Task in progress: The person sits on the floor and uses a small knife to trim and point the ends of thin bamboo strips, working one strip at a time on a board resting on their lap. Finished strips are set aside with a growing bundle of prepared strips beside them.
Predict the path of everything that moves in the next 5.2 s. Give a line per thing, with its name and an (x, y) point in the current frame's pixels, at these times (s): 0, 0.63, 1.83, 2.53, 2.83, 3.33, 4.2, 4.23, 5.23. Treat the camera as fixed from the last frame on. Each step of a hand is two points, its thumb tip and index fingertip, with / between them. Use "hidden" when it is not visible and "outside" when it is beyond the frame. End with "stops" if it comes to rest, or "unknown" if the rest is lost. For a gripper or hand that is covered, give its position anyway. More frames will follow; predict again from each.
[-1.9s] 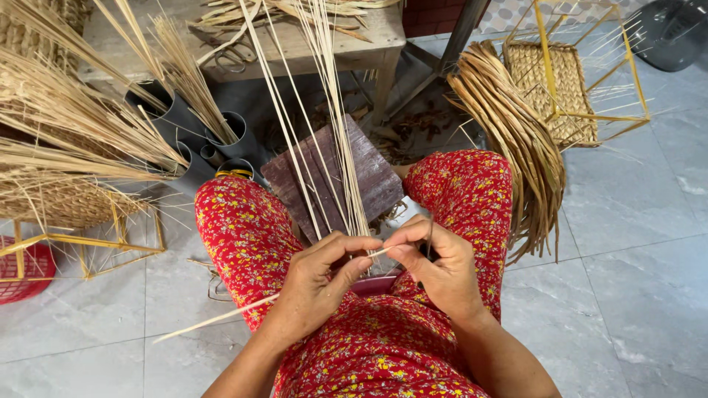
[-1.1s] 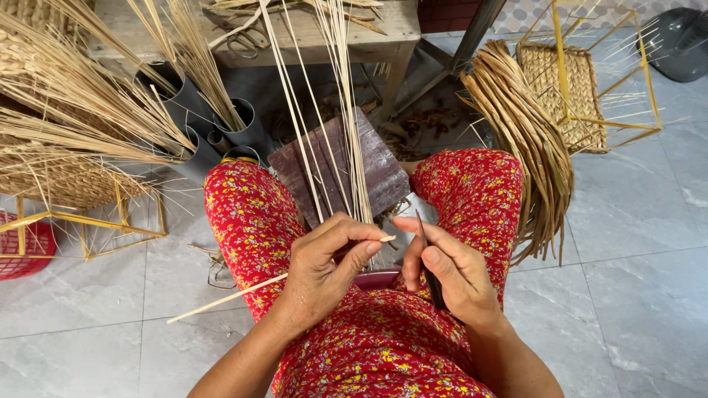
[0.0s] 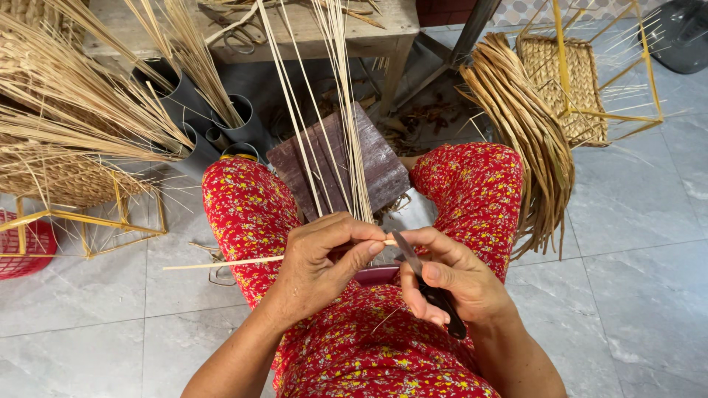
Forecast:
small black-handled knife: (428, 287) (429, 284) (426, 286) (425, 278) (421, 278) (417, 277) (415, 277) (415, 277) (438, 246)
thin bamboo strip: (279, 259) (274, 251) (275, 253) (277, 282) (290, 292) (285, 298) (292, 292) (297, 286) (376, 231)
right hand: (431, 264)/(400, 237) (436, 261)/(399, 237) (431, 265)/(403, 239) (430, 248)/(397, 216) (426, 248)/(397, 216) (423, 250)/(395, 218) (421, 247)/(404, 227) (420, 247)/(404, 227) (443, 214)/(430, 195)

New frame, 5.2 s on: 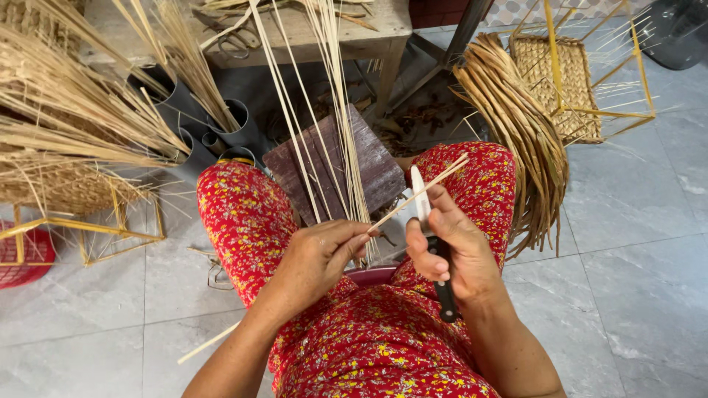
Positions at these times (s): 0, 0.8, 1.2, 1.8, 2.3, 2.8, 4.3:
small black-handled knife: (433, 243) (397, 257) (401, 254) (400, 254) (413, 244) (422, 238) (402, 253)
thin bamboo strip: (371, 230) (393, 209) (415, 196) (431, 180) (450, 170) (462, 175) (484, 152)
left hand: (363, 242)/(372, 228) (367, 237)/(371, 227) (368, 237)/(371, 235) (372, 235)/(376, 233) (372, 237)/(374, 235) (367, 239)/(375, 240) (375, 231)/(378, 234)
right hand: (436, 211)/(423, 193) (390, 228)/(378, 218) (402, 220)/(391, 219) (399, 219)/(389, 221) (406, 212)/(398, 211) (426, 207)/(413, 206) (401, 219)/(388, 220)

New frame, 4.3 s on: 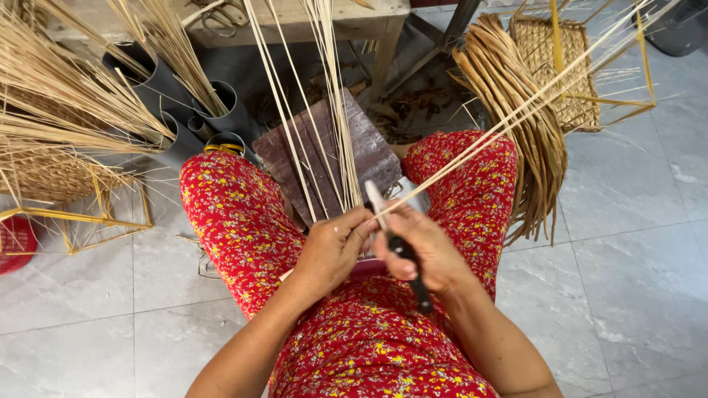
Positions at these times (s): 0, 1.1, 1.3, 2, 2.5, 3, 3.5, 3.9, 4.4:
small black-handled knife: (398, 245) (411, 228) (390, 242) (387, 254) (374, 272) (384, 222) (392, 210) (396, 208) (408, 198)
thin bamboo strip: (487, 139) (496, 120) (491, 108) (493, 114) (369, 102) (345, 105) (359, 97) (319, 84) (276, 191)
thin split bamboo strip: hidden hidden hidden hidden hidden (353, 79) (368, 66) (368, 65) (358, 73)
left hand: (371, 222)/(374, 225) (362, 225)/(367, 226) (366, 219)/(368, 224) (348, 209)/(339, 198) (362, 178)/(369, 172) (367, 157)/(369, 151) (352, 140)/(357, 135) (350, 145)/(353, 129) (364, 174)/(368, 164)
right hand: (398, 210)/(385, 210) (412, 198)/(403, 198) (385, 211)/(374, 215) (372, 220)/(368, 221) (350, 241)/(348, 243) (364, 200)/(362, 201) (366, 169)/(368, 177) (379, 159)/(377, 162) (397, 176)/(391, 171)

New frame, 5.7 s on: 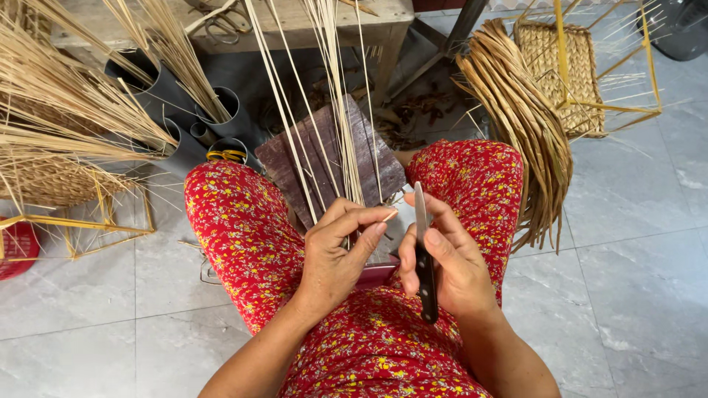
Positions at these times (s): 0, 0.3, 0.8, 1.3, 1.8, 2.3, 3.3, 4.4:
small black-handled knife: (424, 252) (419, 269) (416, 268) (414, 268) (414, 269) (410, 270) (411, 256) (406, 248)
thin bamboo strip: (387, 217) (389, 219) (390, 221) (389, 217) (389, 219) (387, 220) (393, 217) (371, 218)
left hand: (381, 227)/(387, 210) (385, 230)/(389, 211) (385, 230)/(388, 214) (385, 229)/(387, 213) (386, 231)/(388, 217) (386, 233)/(387, 218) (388, 230)/(387, 217) (369, 229)/(377, 222)
right hand: (436, 231)/(412, 199) (428, 239)/(407, 209) (423, 243)/(406, 212) (423, 244)/(406, 212) (421, 247)/(407, 218) (417, 245)/(403, 216) (417, 229)/(400, 212) (402, 221)/(389, 209)

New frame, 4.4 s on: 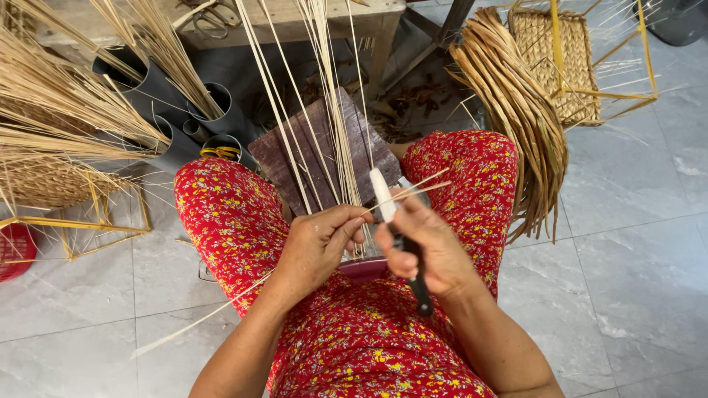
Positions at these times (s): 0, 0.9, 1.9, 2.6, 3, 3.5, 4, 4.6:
small black-handled knife: (400, 241) (402, 238) (388, 252) (397, 239) (402, 239) (397, 241) (394, 240) (386, 245)
thin bamboo strip: (365, 211) (360, 210) (368, 208) (394, 191) (411, 187) (418, 183) (431, 163) (450, 149)
left hand: (362, 222)/(371, 215) (357, 216)/(356, 210) (355, 216)/(351, 211) (356, 213)/(353, 210) (354, 222)/(353, 215) (350, 220)/(349, 218) (356, 217)/(357, 218) (354, 215)/(356, 211)
right hand: (396, 213)/(383, 202) (395, 209)/(385, 197) (381, 220)/(371, 205) (395, 210)/(384, 200) (399, 212)/(386, 202) (396, 213)/(384, 201) (386, 215)/(377, 203) (381, 217)/(369, 206)

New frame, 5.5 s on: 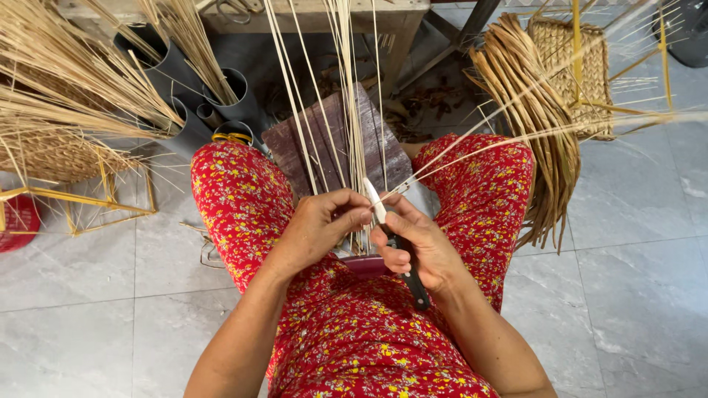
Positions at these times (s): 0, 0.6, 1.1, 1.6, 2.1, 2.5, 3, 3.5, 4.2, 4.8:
small black-handled knife: (395, 242) (399, 238) (390, 245) (390, 242) (392, 241) (388, 242) (382, 243) (373, 251) (392, 232) (390, 208)
thin bamboo strip: (487, 122) (496, 124) (503, 118) (508, 120) (501, 106) (482, 97) (462, 86) (417, 66) (354, 88) (353, 103)
left hand: (363, 214)/(366, 211) (359, 217)/(361, 218) (362, 215)/(363, 215) (363, 211)/(365, 211) (358, 217)/(362, 214) (357, 213)/(362, 212) (352, 204)/(348, 185) (361, 189)/(367, 185) (360, 175)/(363, 172) (349, 167)/(354, 160)
right hand: (392, 214)/(384, 202) (395, 210)/(386, 198) (387, 214)/(378, 203) (384, 216)/(375, 204) (386, 214)/(378, 203) (380, 214)/(372, 205) (372, 212)/(366, 206) (357, 220)/(352, 211) (371, 181)/(363, 182) (370, 154)/(368, 156)

